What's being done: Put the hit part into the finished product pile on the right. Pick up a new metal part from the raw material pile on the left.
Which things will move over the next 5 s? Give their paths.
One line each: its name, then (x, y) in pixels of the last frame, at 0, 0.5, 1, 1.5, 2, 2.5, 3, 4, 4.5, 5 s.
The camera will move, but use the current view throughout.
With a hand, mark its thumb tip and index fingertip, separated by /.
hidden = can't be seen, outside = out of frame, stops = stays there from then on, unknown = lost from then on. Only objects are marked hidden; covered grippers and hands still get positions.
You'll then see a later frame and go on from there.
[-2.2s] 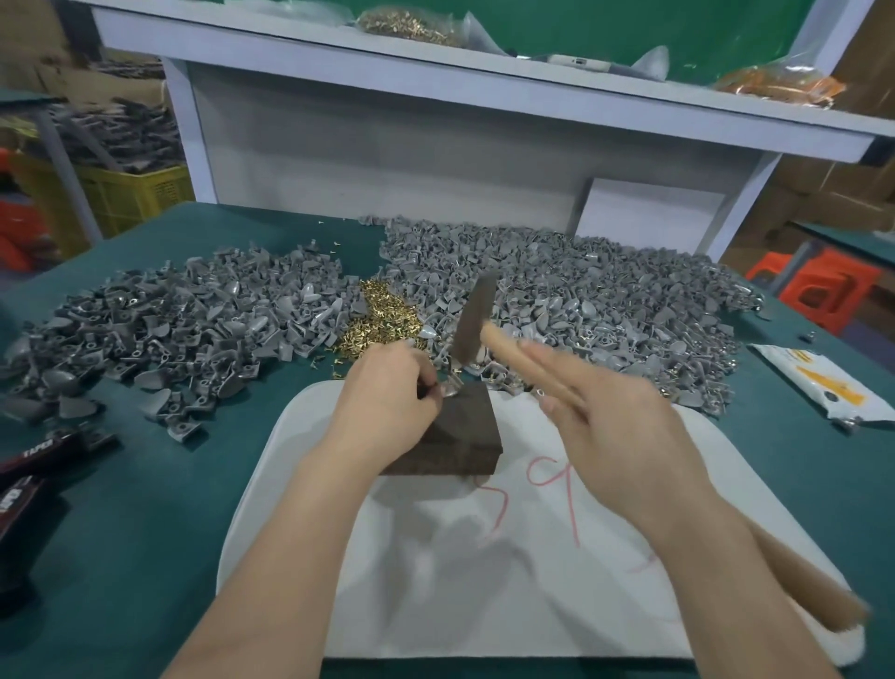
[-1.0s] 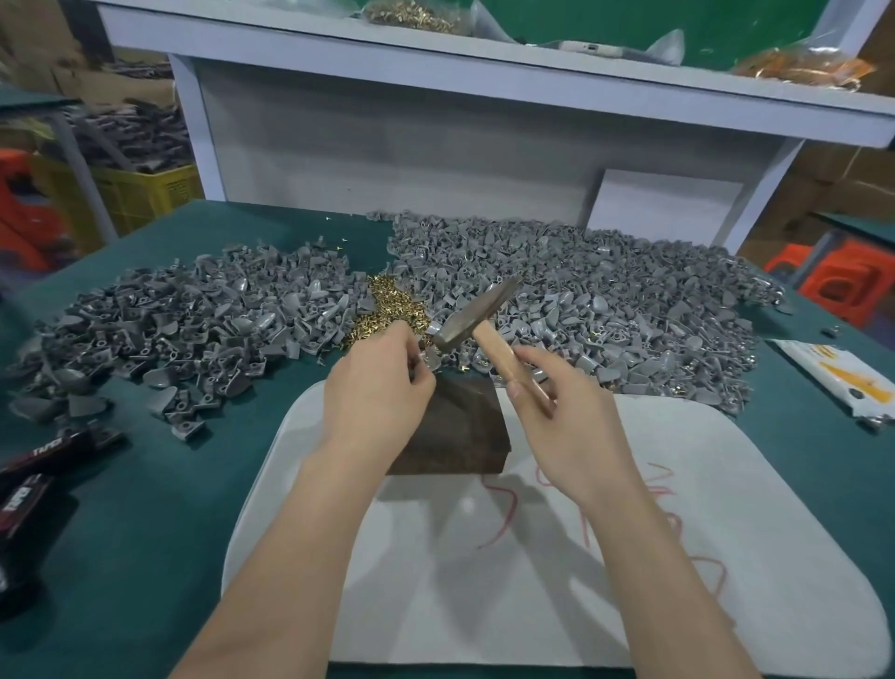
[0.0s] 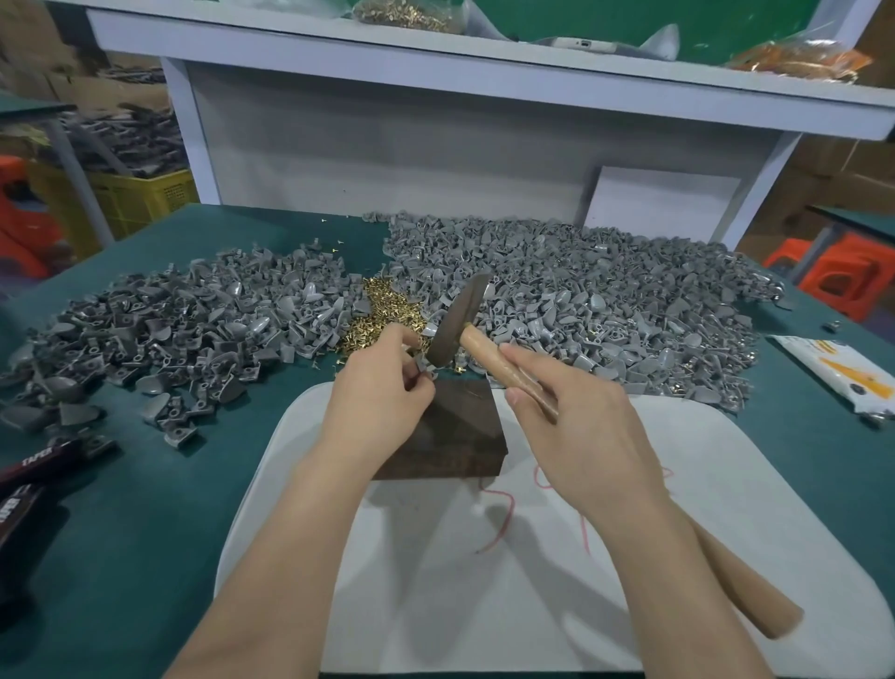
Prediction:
wooden-handled hammer: (501, 365) (489, 370) (480, 389) (502, 379) (506, 366) (510, 369) (501, 366) (492, 364) stops
left hand: (423, 372)/(423, 344) (424, 371)/(422, 359) (420, 367)/(418, 368) (426, 365)/(424, 366) (403, 359)/(428, 349) (421, 377)/(436, 357) (428, 366)/(410, 363) (422, 365)/(415, 338) (420, 367)/(406, 351) (416, 379)/(412, 369)
right hand: (512, 388)/(498, 341) (498, 395)/(478, 340) (491, 401)/(459, 349) (512, 400)/(497, 355) (518, 393)/(505, 349) (522, 392)/(510, 353) (516, 392)/(503, 348) (503, 395)/(489, 346) stops

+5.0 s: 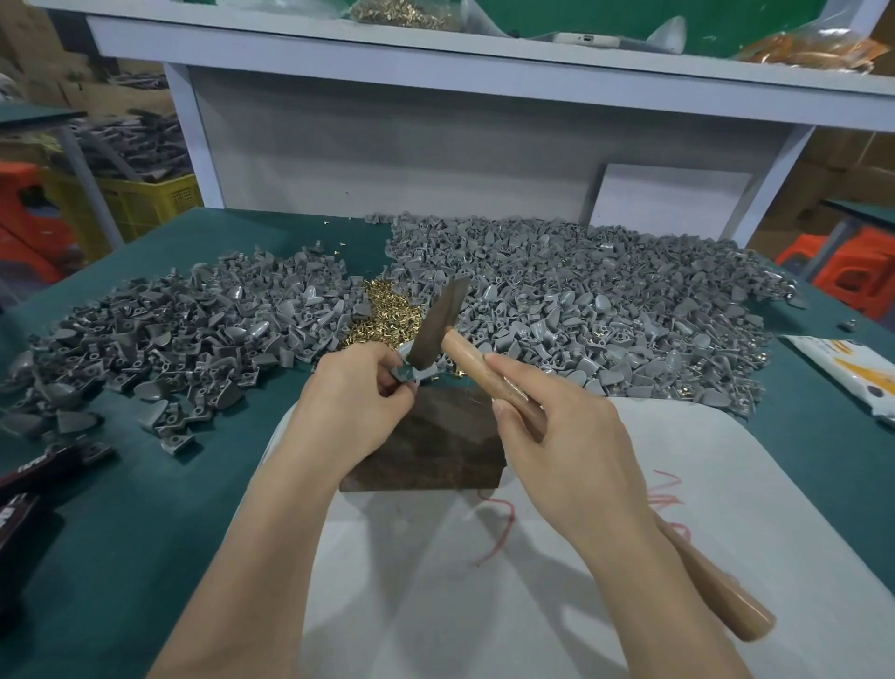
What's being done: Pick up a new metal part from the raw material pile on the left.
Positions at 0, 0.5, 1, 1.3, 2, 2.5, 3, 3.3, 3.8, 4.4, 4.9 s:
wooden-handled hammer: (484, 371) (485, 369) (493, 346) (476, 381) (518, 398) (514, 426) stops
small gray metal part: (417, 372) (423, 370) (423, 370) (423, 370) (423, 370) (401, 350) (400, 345) (458, 351) (455, 360) (464, 389) (454, 371)
left hand: (414, 383)/(410, 374) (412, 388)/(403, 375) (414, 389)/(399, 372) (401, 386)/(394, 381) (339, 330)/(344, 313) (318, 328)/(316, 309) (354, 319)/(359, 292) (460, 359)/(472, 334) (450, 363)/(460, 353) (460, 392)/(472, 383) (446, 372)/(458, 366)
right hand: (499, 404)/(481, 349) (500, 400)/(480, 345) (515, 384)/(501, 326) (494, 406)/(472, 353) (531, 408)/(531, 399) (401, 346)/(422, 351) (413, 331)/(407, 339) (467, 354)/(460, 359) (467, 353)/(454, 353) (454, 396)/(469, 389) (461, 372)/(458, 366)

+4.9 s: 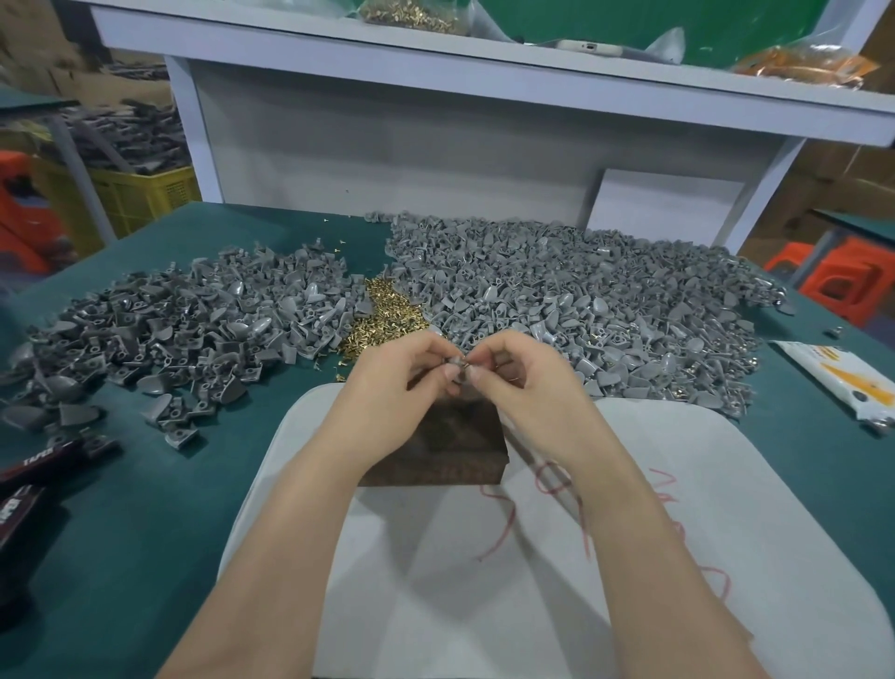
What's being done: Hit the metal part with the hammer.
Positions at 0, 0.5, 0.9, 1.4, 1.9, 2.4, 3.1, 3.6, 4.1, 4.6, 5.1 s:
small gray metal part: hidden hidden hidden hidden (360, 313) (349, 319) (377, 323) (463, 395) stops
left hand: (450, 371)/(463, 365) (444, 349)/(443, 346) (248, 328)/(245, 309) (248, 338)/(245, 319) (366, 315)/(364, 289) (347, 314)/(343, 309) (370, 326)/(370, 311) (456, 386)/(455, 387) stops
right hand: (465, 371)/(463, 365) (457, 363)/(462, 361) (377, 327)/(377, 303) (361, 347)/(354, 335) (365, 305)/(359, 326) (395, 366)/(396, 355) (398, 345)/(395, 345) (472, 373)/(467, 371) (465, 381)/(464, 387) stops

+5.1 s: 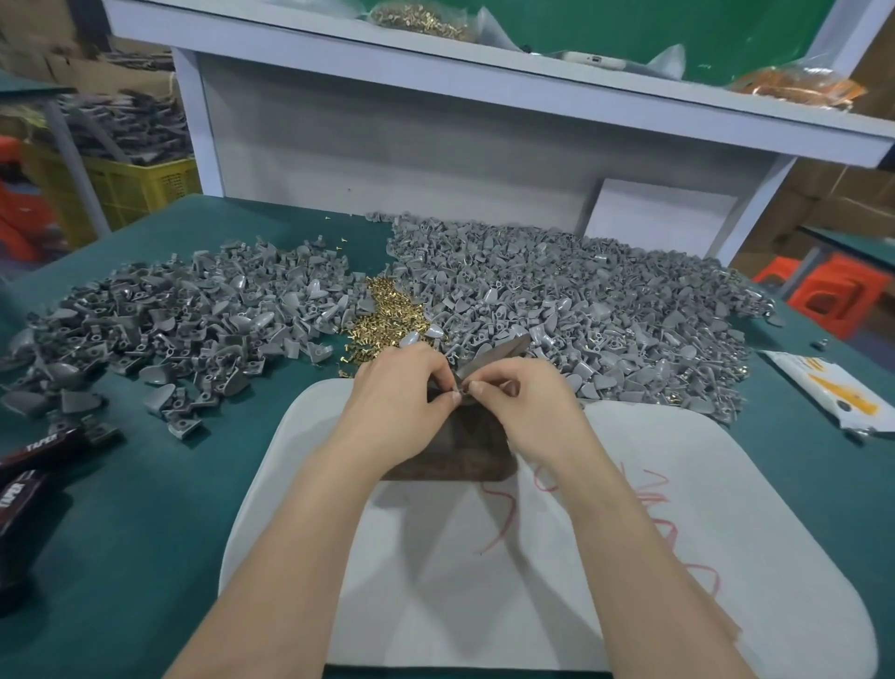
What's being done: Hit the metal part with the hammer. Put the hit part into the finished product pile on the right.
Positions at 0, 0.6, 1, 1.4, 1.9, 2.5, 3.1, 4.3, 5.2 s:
wooden-handled hammer: (510, 356) (510, 356) (510, 356) (510, 356) (510, 356) (510, 356) (510, 356) (528, 389) (586, 460)
small gray metal part: (461, 393) (460, 393) (459, 394) (458, 394) (456, 391) (461, 393) (457, 391) (446, 382) (445, 384)
left hand: (462, 389)/(455, 392) (459, 387)/(453, 392) (457, 384)/(454, 390) (459, 387)/(455, 391) (462, 384)/(451, 390) (459, 387)/(452, 390) (458, 387)/(451, 390) (434, 377)/(435, 384) (441, 381)/(441, 386)
right hand: (470, 383)/(459, 387) (467, 378)/(458, 382) (469, 385)/(464, 386) (468, 383)/(464, 388) (466, 377)/(465, 379) (468, 382)/(458, 380) (469, 382)/(466, 385) (525, 408)/(506, 343) (450, 375)/(443, 375)

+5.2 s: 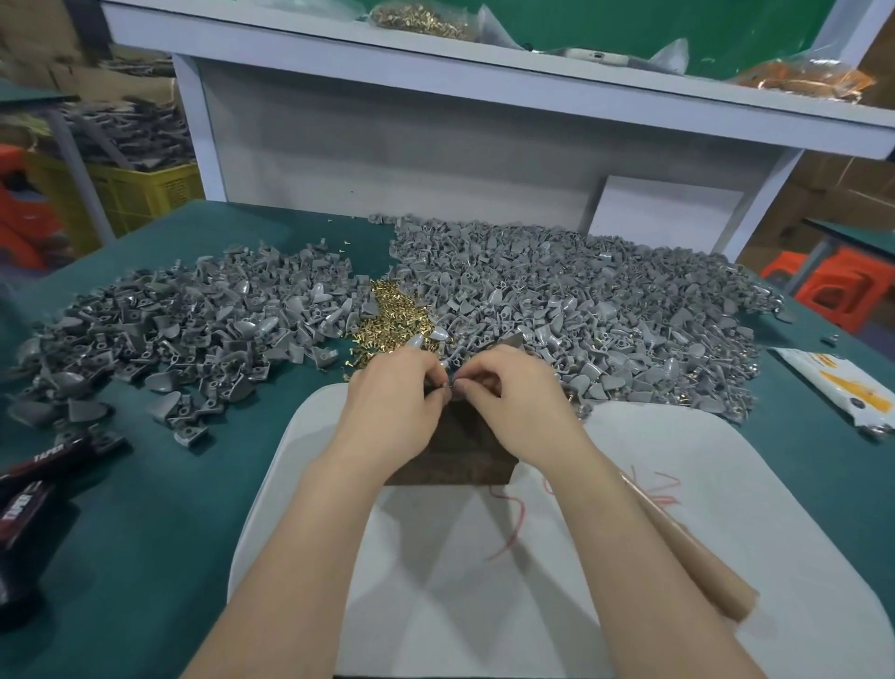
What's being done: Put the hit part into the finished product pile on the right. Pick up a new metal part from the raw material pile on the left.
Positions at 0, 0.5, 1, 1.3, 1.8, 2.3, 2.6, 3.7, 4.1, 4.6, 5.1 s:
wooden-handled hammer: (621, 479) (621, 479) (621, 479) (621, 479) (621, 479) (621, 479) (621, 479) (528, 393) (530, 369) (544, 350) (519, 375)
right hand: (456, 378)/(450, 379) (463, 375)/(453, 377) (460, 377)/(453, 385) (457, 378)/(450, 384) (463, 378)/(451, 366) (459, 378)/(451, 380) (457, 378)/(450, 378) (534, 415)/(490, 369) (540, 395)/(494, 336) (543, 401)/(508, 334) (521, 384)/(513, 361)

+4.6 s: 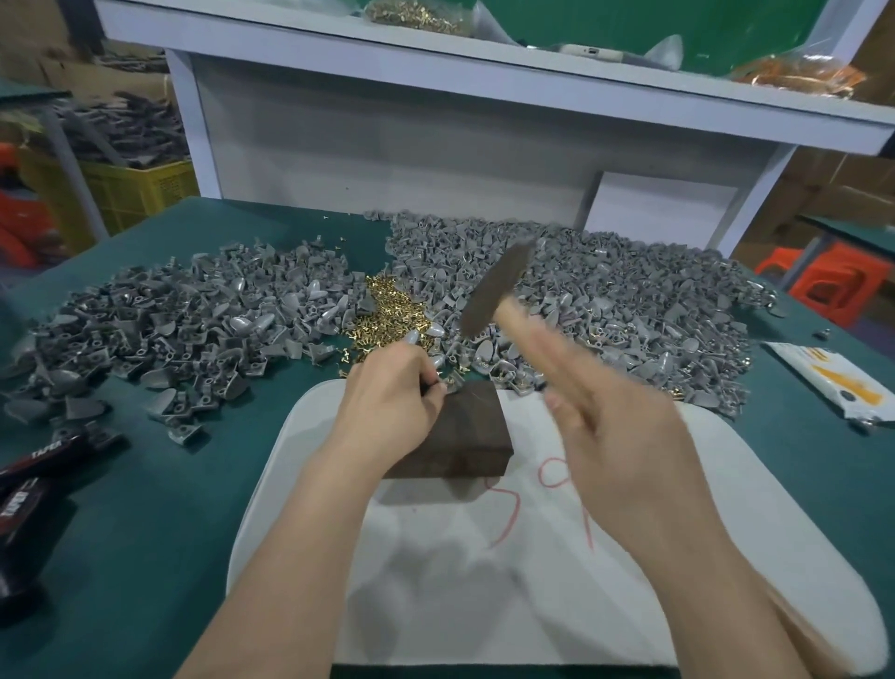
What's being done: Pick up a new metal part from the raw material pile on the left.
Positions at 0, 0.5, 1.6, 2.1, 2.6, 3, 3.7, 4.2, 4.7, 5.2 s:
wooden-handled hammer: (537, 343) (514, 370) (539, 418) stops
small gray metal part: hidden hidden hidden (369, 305) (376, 302) (464, 388) (462, 359) (457, 383) (458, 391) (460, 390)
left hand: (439, 381)/(431, 393) (440, 373)/(439, 384) (263, 331)/(252, 307) (366, 307)/(373, 287) (367, 297)/(366, 297) (467, 378)/(456, 382) (463, 350)/(466, 349) (464, 385)/(458, 376) (460, 385)/(455, 390) (459, 385)/(452, 391)
right hand: (538, 395)/(502, 328) (517, 378)/(509, 357) (336, 351)/(320, 343) (385, 283)/(382, 305) (399, 344)/(397, 349) (489, 359)/(483, 353) (465, 356)/(467, 345) (465, 374)/(466, 378) (463, 380)/(462, 386) (465, 377)/(456, 383)

